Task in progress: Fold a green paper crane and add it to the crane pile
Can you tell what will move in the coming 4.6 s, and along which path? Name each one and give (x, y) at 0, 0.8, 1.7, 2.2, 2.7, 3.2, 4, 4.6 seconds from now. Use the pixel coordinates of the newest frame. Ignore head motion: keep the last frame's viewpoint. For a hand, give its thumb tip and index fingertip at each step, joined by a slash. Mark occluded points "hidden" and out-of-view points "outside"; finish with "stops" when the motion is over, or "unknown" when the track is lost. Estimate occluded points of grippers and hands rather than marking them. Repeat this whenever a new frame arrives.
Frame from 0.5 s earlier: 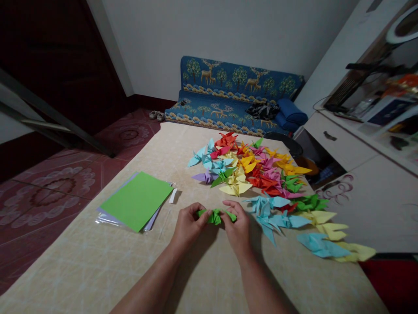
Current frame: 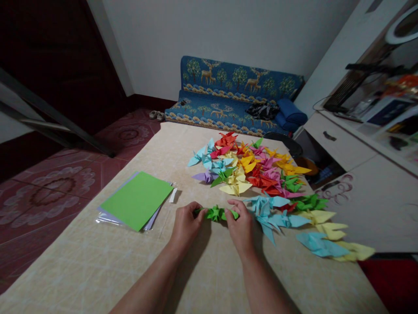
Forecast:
green paper crane: (216, 214) (214, 213) (216, 210) (216, 207) (215, 207) (214, 210) (210, 209) (264, 184)
left hand: (206, 209)/(204, 215) (201, 208)/(202, 205) (200, 206)/(201, 202) (198, 203)/(199, 200) (199, 204)/(201, 201) (198, 207)/(202, 206) (199, 205)/(201, 201) (200, 203)/(201, 198)
right hand: (228, 209)/(228, 202) (228, 208)/(227, 208) (230, 206)/(229, 207) (234, 205)/(232, 205) (231, 205)/(231, 204) (230, 210)/(227, 208) (218, 213)/(216, 211) (269, 188)/(272, 187)

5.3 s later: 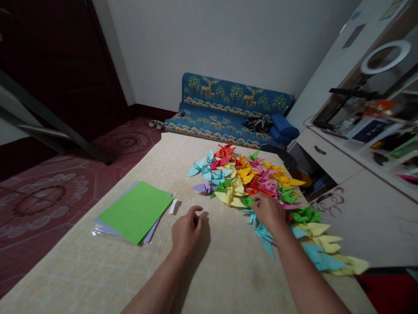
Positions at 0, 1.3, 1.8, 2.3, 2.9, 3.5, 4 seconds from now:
light blue paper crane: (198, 167) (230, 140) (252, 158) (249, 159) (248, 159) hidden hidden
light blue paper crane: (207, 173) (207, 173) (207, 173) (207, 173) (206, 170) (237, 144) hidden
right hand: (255, 203)/(253, 200) (235, 139)/(233, 139) (259, 158)/(255, 155) (258, 158)/(255, 153) (211, 169)/(209, 165) (237, 144)/(236, 144) unknown

